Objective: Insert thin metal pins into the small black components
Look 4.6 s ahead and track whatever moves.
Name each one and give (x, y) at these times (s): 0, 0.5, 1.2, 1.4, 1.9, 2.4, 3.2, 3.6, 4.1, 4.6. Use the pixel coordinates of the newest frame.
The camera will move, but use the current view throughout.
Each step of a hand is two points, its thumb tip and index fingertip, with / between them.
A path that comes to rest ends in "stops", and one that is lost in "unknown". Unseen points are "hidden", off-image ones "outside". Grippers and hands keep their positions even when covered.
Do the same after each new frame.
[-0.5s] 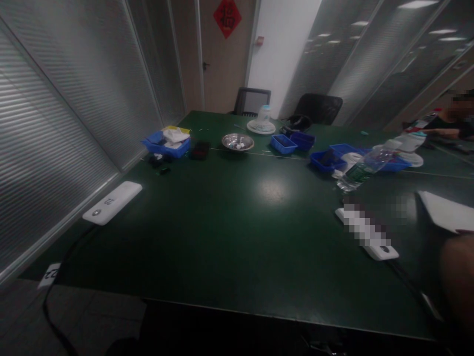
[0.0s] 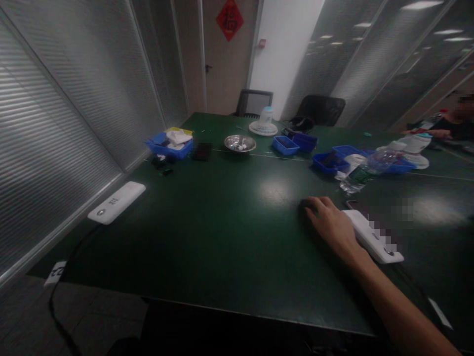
small dark-handled screwdriver: hidden hidden (277, 193) (258, 204) (260, 222) (258, 224) (263, 208) stops
small black component: (167, 172) (166, 173) (211, 202) (224, 210) (230, 223) (229, 224) (230, 224) (230, 219) (177, 177) (177, 176)
black oval case: (307, 206) (312, 184) stops
right hand: (308, 208)/(306, 200) (310, 188)/(312, 181) (276, 197)/(281, 196) (261, 208)/(255, 203) (258, 226)/(253, 219) (256, 229)/(250, 223) (262, 211)/(257, 206) stops

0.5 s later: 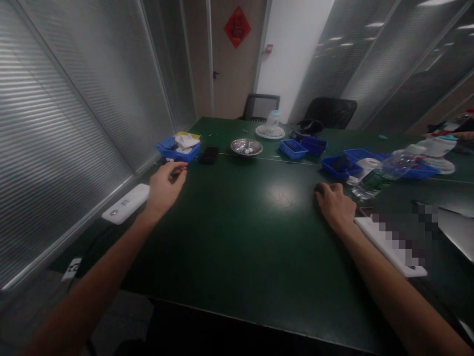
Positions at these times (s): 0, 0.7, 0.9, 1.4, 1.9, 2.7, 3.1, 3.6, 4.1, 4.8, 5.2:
small dark-handled screwdriver: hidden (284, 198) (264, 208) (267, 227) (264, 229) (270, 213) (268, 213) (269, 214) (269, 214) (274, 214) (273, 213)
small black component: (174, 176) (217, 205) (230, 214) (236, 227) (235, 227) (236, 228) (236, 223) (185, 180) (185, 179) hidden hidden
left hand: (184, 173)/(183, 166) (204, 188)/(208, 187) (236, 215)/(241, 212) (242, 228)/(246, 224) (242, 227)/(246, 225) (243, 229)/(248, 217) (237, 221)/(246, 218) (192, 180)/(192, 176) (188, 180)/(191, 175) (190, 182)/(191, 180) (190, 183)/(190, 181)
right hand: (319, 193)/(321, 186) (283, 201)/(288, 201) (267, 212)/(261, 208) (264, 231)/(259, 224) (262, 234)/(256, 228) (268, 216)/(264, 211) (268, 217)/(264, 212) (268, 217)/(264, 212) (268, 218)/(264, 212) (271, 214)/(267, 211) (270, 213)/(266, 210)

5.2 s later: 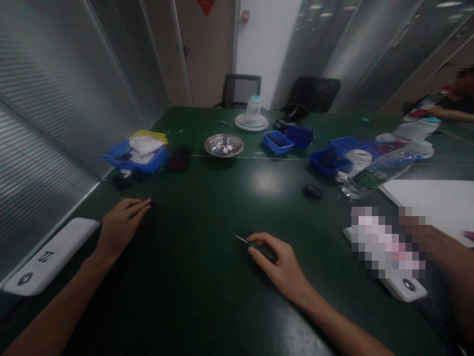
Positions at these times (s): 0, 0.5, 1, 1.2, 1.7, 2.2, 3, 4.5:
small dark-handled screwdriver: (256, 246) (257, 248) (260, 249) (257, 257) (246, 275) (244, 277) (244, 271) (239, 282)
small black component: hidden (150, 205) (171, 216) (198, 240) (213, 270) (212, 272) (212, 275) (218, 277)
left hand: (148, 209)/(151, 202) (150, 211)/(153, 204) (175, 221)/(177, 212) (200, 245)/(206, 235) (220, 278)/(222, 265) (221, 281)/(223, 269) (220, 284)/(228, 252) (227, 289)/(236, 255)
right hand: (252, 248)/(247, 241) (254, 252)/(249, 244) (258, 256)/(253, 246) (254, 266)/(248, 254) (244, 286)/(238, 270) (244, 288)/(237, 272) (242, 280)/(235, 265) (234, 292)/(227, 277)

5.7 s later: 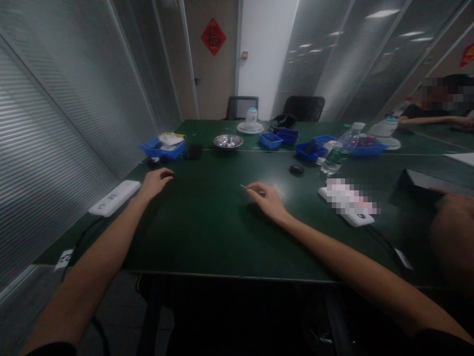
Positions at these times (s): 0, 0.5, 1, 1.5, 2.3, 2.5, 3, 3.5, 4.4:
small black component: (168, 178) (177, 179) stops
left hand: (174, 177)/(174, 174) (182, 180)/(184, 176) (184, 180)/(186, 177) (185, 182)/(185, 178) (183, 179)/(183, 171) (181, 180)/(182, 172) (184, 176)/(185, 174) (174, 176)/(175, 172) (178, 182)/(177, 180)

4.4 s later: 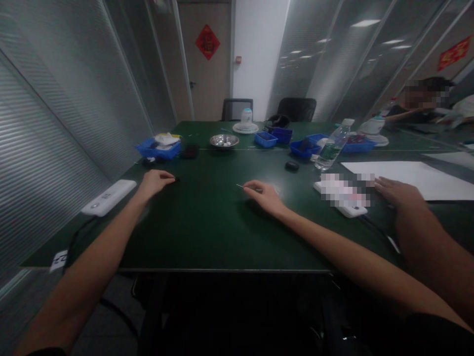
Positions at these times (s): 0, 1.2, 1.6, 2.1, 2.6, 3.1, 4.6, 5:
small dark-handled screwdriver: (250, 189) (243, 203) (241, 204) (244, 196) (249, 191) stops
small black component: (174, 180) (222, 205) (223, 206) (223, 205) (222, 197) (221, 197) (179, 173) (181, 176)
left hand: (175, 181)/(174, 179) (224, 205)/(227, 203) (227, 208)/(229, 205) (227, 209)/(231, 194) (221, 199)/(225, 196) (219, 202)/(223, 196) (184, 176)/(184, 172) (205, 188)/(208, 181)
right hand: (246, 189)/(244, 188) (241, 208)/(237, 204) (240, 209)/(234, 205) (242, 199)/(238, 195) (246, 192)/(243, 191) stops

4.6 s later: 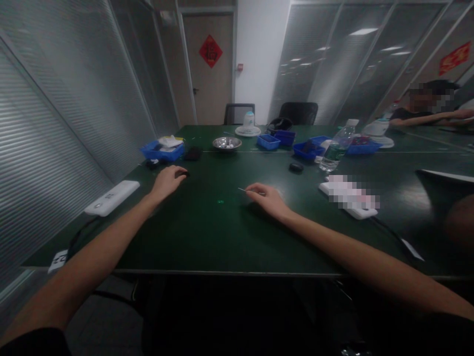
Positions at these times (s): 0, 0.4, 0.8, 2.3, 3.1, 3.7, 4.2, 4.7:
small dark-handled screwdriver: (252, 192) (252, 192) (252, 192) (251, 193) (252, 193) (252, 193) (246, 197) (244, 201)
small black component: (182, 174) (184, 176) (186, 180) (170, 175) (171, 175) (173, 176) (221, 194) (222, 201)
left hand: (186, 177)/(187, 173) (208, 188)/(210, 181) (213, 191)/(213, 191) (171, 173)/(170, 170) (173, 173)/(171, 170) (173, 178)/(172, 175) (219, 197)/(221, 193) (224, 203)/(227, 200)
right hand: (249, 192)/(246, 193) (249, 192)/(246, 192) (248, 192)/(246, 192) (248, 193)/(245, 193) (249, 193)/(245, 193) (249, 193)/(245, 192) (247, 204)/(242, 196) (246, 207)/(240, 200)

